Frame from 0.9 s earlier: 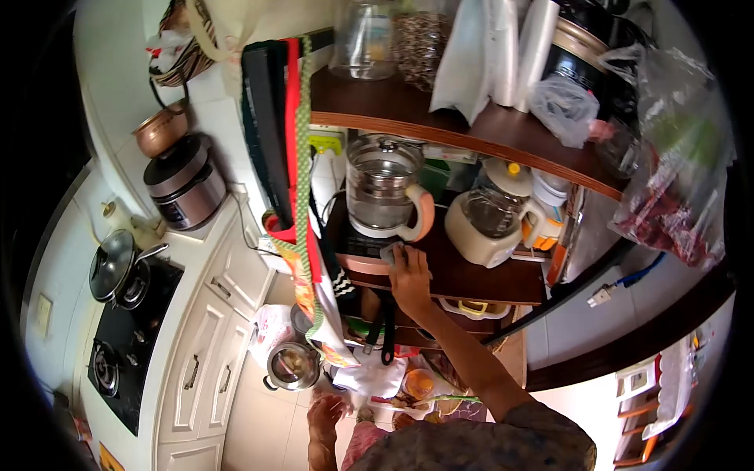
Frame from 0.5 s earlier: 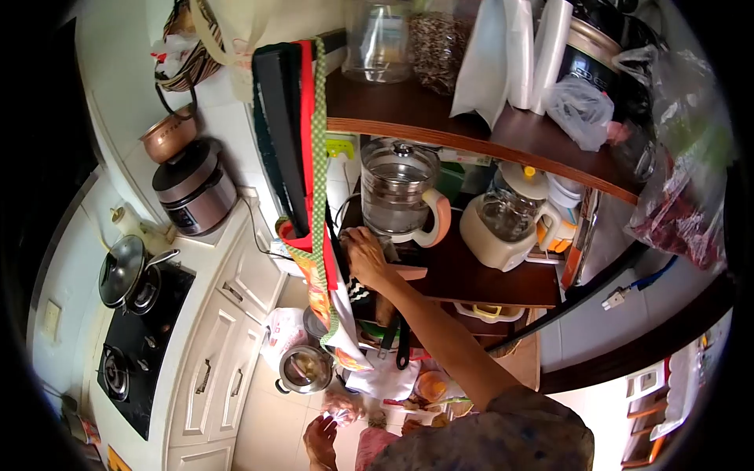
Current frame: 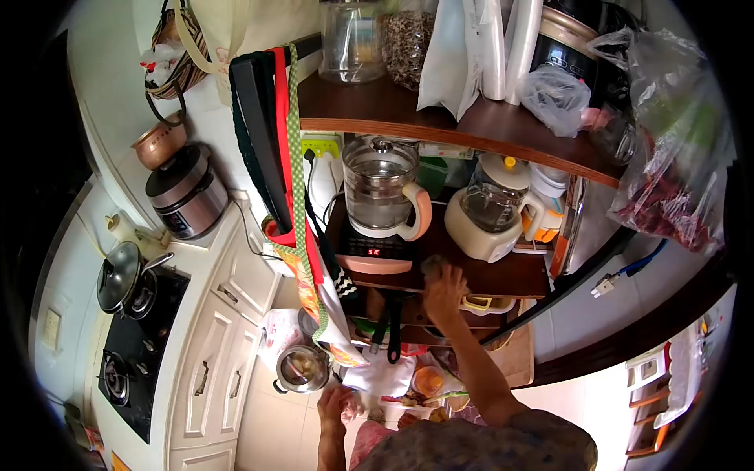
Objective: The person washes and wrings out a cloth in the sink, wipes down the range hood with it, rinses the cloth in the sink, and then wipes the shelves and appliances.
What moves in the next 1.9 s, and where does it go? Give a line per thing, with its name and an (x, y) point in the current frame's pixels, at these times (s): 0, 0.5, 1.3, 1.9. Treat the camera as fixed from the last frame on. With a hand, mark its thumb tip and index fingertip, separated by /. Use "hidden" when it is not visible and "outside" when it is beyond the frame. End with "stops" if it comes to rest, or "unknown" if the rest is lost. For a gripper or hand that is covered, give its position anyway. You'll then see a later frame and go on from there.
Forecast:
small grey cloth: (432, 267) (408, 277) (411, 266) (403, 270)
left hand: (336, 387)/(342, 386) (369, 276)/(356, 262) (366, 268)/(337, 251) (342, 299)/(318, 287)
right hand: (430, 283)/(435, 270) (407, 288)/(410, 278) (409, 269)/(414, 264) (396, 286)/(403, 270)

